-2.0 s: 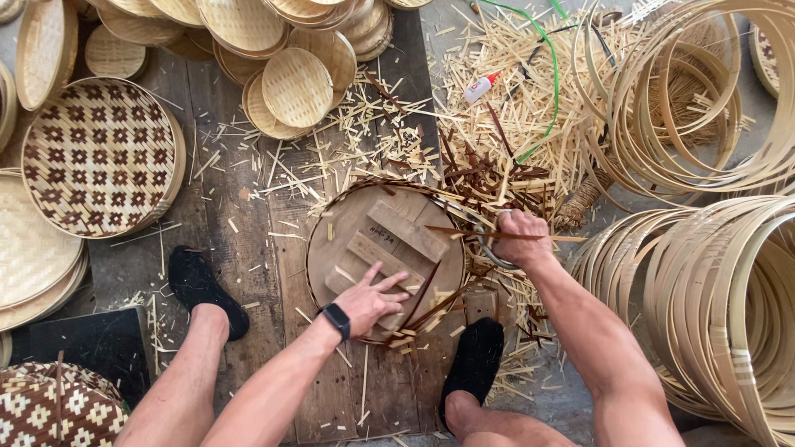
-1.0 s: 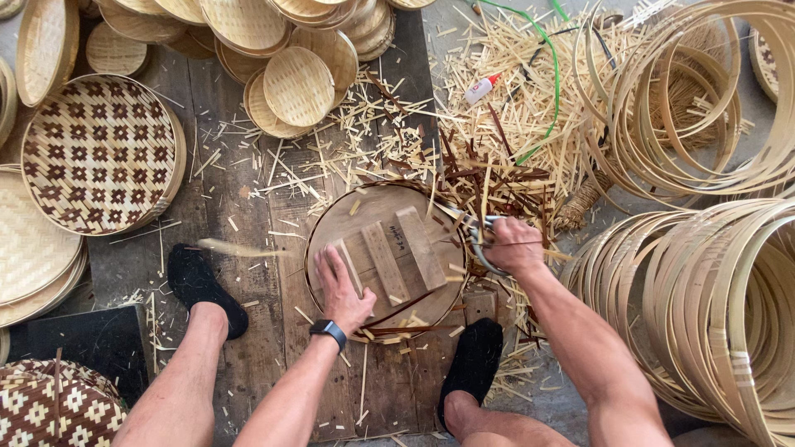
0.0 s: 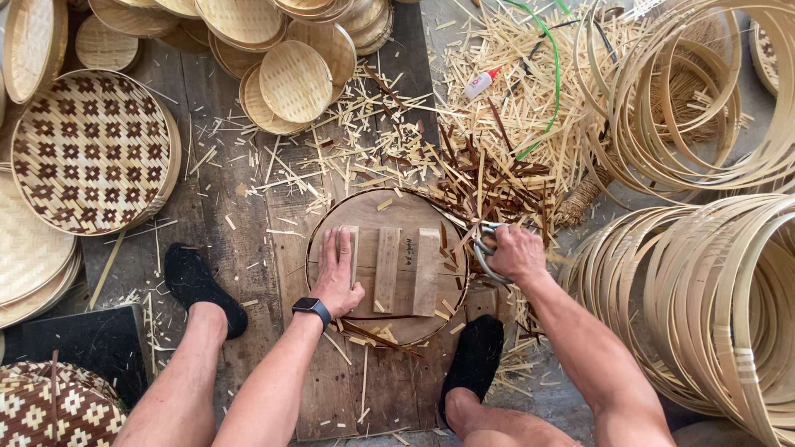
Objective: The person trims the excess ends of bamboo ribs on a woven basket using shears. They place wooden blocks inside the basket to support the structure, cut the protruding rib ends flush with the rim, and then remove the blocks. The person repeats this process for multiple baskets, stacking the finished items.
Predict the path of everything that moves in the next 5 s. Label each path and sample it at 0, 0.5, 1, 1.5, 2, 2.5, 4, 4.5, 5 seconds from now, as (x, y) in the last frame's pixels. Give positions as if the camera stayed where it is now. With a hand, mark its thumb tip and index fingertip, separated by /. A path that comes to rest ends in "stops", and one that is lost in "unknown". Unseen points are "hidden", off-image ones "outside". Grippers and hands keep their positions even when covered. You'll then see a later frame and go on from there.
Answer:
metal shears: (477, 236) (469, 231) (469, 213) (542, 215) stops
round wooden mold with three blocks: (388, 267) (386, 273) (383, 275) (384, 267) (387, 271) (385, 272) (398, 243) (402, 259) (415, 231)
patterned rimmed bamboo basket: (388, 267) (386, 273) (383, 275) (384, 267) (387, 271) (385, 272) (398, 243) (402, 260) (401, 224)
left hand: (354, 283)/(340, 226) (348, 284)/(348, 223) (347, 282)/(350, 221) (363, 327)/(367, 333) (439, 203)/(428, 201) (385, 189)/(367, 200) (379, 317)/(376, 315) (338, 263)/(330, 271) (366, 292)/(345, 230)
right hand: (491, 243)/(502, 241) (480, 238)/(495, 232) (478, 223)/(494, 231) (489, 252)/(503, 244) (459, 259)/(463, 259) (456, 269)/(463, 266) (473, 266)/(480, 268) (391, 275)/(413, 249) (395, 260)/(420, 222)

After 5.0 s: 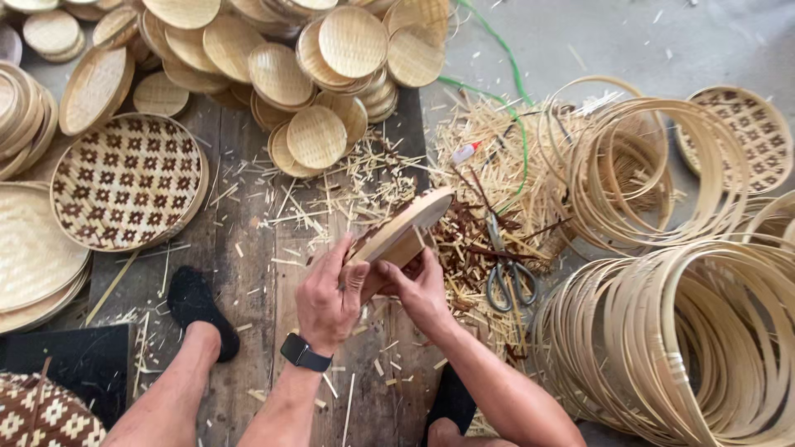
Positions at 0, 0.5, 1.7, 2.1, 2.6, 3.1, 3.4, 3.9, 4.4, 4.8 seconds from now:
round wooden mold with three blocks: (400, 236) (458, 325) hidden hidden (368, 256) stops
patterned rimmed bamboo basket: (391, 226) (343, 243) (373, 259) (378, 254) (125, 178) (125, 177) (118, 179) (127, 167) stops
round brown patterned woven mat: (43, 415) (43, 415) (43, 415) (43, 415) (43, 415) (43, 415) (43, 415) outside outside (10, 367)
left hand: (365, 270)/(348, 232) (290, 232)/(280, 213) (420, 339)/(425, 309) (372, 341)/(380, 323) (195, 242)/(196, 221) (192, 227)/(195, 213) (184, 222)/(173, 206) outside outside (132, 413)/(140, 381)
right hand: (382, 264)/(400, 243) (518, 325)/(485, 301) (440, 342)/(446, 350) (442, 339)/(449, 348) (443, 331)/(443, 331) (441, 314)/(439, 310) (444, 316)/(442, 310) (450, 321)/(446, 314) (449, 306)/(450, 301) (458, 290)/(454, 302)

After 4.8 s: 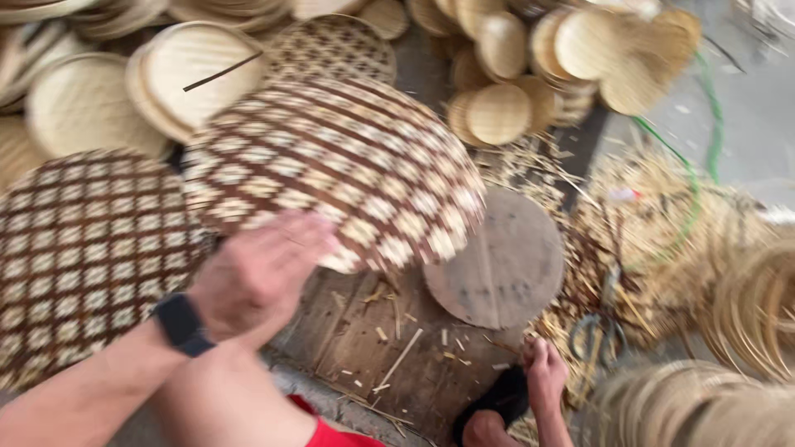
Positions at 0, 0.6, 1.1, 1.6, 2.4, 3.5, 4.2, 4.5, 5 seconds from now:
round brown patterned woven mat: (333, 174) (478, 279) (477, 273) (471, 263) (500, 274) stops
bamboo hoop: hidden hidden hidden outside outside (569, 368) (573, 361) (583, 358) (510, 421)
left hand: (305, 260)/(326, 240) (416, 254)/(395, 235) (412, 250)/(400, 240) (411, 246)/(408, 236) (449, 207)/(435, 175) (586, 210)/(537, 264) (553, 236)/(536, 267) (505, 250)/(496, 281) (419, 308)/(418, 333)
right hand: (540, 337)/(524, 345) (554, 324)/(554, 323) (552, 314)/(556, 314) (646, 372)/(671, 368) outside (558, 257)/(588, 268) (576, 260)/(616, 288) (590, 258)/(644, 283) (427, 338)/(471, 327)

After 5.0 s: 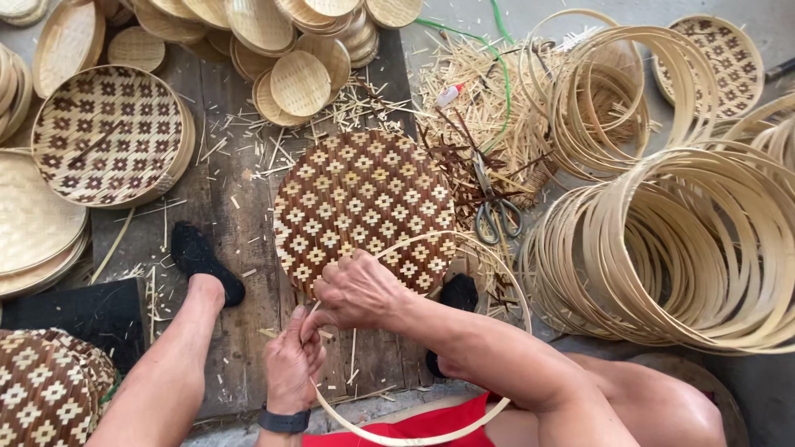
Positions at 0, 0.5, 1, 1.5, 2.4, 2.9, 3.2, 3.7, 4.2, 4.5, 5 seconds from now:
bamboo hoop: (420, 338) (404, 338) (390, 342) (323, 290) (390, 360) (363, 329) (392, 337) (396, 307) (381, 273) (358, 234) (306, 143)
left hand: (297, 313)/(312, 333) (283, 320)/(299, 346) (267, 327)/(288, 353) (265, 325)/(280, 320) (297, 310)/(320, 325) (249, 328)/(269, 343) (311, 268)/(320, 299) (287, 255)/(309, 280) (272, 267)/(296, 286) (236, 241)/(256, 268) (185, 270)/(236, 282)
right hand: (306, 334)/(344, 294) (306, 318)/(349, 278) (305, 280)/(352, 260) (342, 252)/(348, 231) (311, 305)/(334, 295) (352, 241)/(372, 245) (317, 276)/(363, 255) (353, 215)/(396, 227) (404, 175)/(437, 200) (429, 163)/(460, 148) (455, 211)/(411, 237)

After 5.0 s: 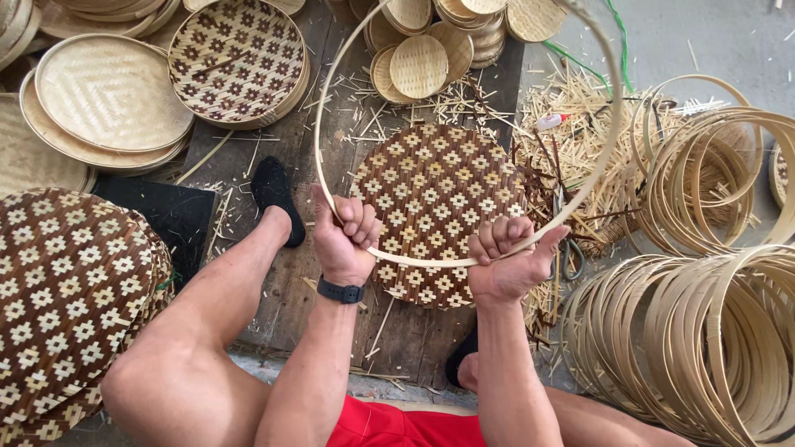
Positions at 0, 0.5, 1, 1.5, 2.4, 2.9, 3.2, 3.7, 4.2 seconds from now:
bamboo hoop: (468, 118) (470, 160) (534, 242) (540, 226) (580, 203) (631, 37) stops
bamboo hoop: hidden hidden outside outside outside outside outside (562, 131) (514, 201)
left hand: (308, 191)/(344, 219) (378, 231)/(380, 253) (397, 271)/(394, 307) (429, 277)/(431, 292) (472, 268)/(466, 261) (555, 187)/(530, 178) (482, 239)/(478, 234) (413, 133)/(436, 135) (420, 181)/(423, 202)
right hand: (570, 235)/(514, 242) (545, 178)/(515, 198) (649, 147)/(647, 169) (617, 162)/(626, 159) (649, 141)/(619, 156) (708, 358)/(714, 354) outside (738, 168)/(698, 175) (533, 171)/(574, 107)

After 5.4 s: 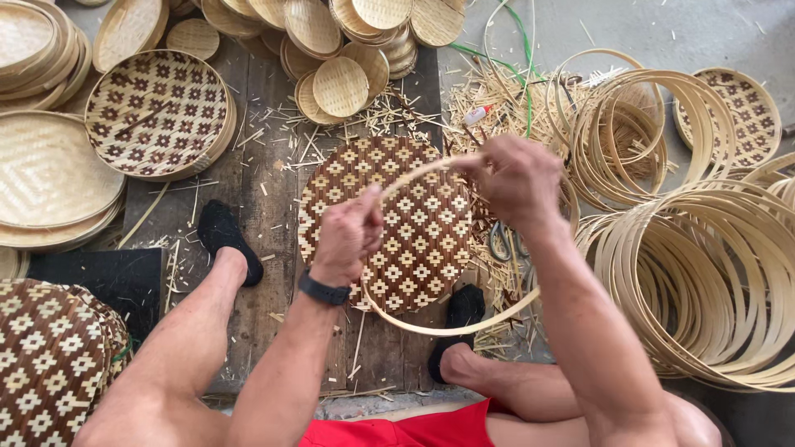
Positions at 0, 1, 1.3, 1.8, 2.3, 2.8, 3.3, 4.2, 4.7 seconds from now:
bamboo hoop: (467, 246) (451, 257) (418, 193) (437, 249) (459, 319) (446, 293) (454, 272) (448, 268) (459, 286)
left hand: (370, 190)/(378, 221) (359, 179)/(364, 205) (298, 173)/(316, 198) (323, 177)/(346, 200) (368, 171)/(379, 232) (369, 194)/(376, 239) (371, 191)/(378, 222) (357, 205)/(364, 236) (369, 215)/(380, 243)
right hand: (458, 165)/(490, 176) (467, 166)/(503, 182) (513, 134)/(505, 143) (481, 150)/(475, 158) (374, 224)/(404, 208) (375, 238)/(412, 210) (407, 193)/(453, 194) (415, 182)/(462, 187) (427, 197)/(471, 195)

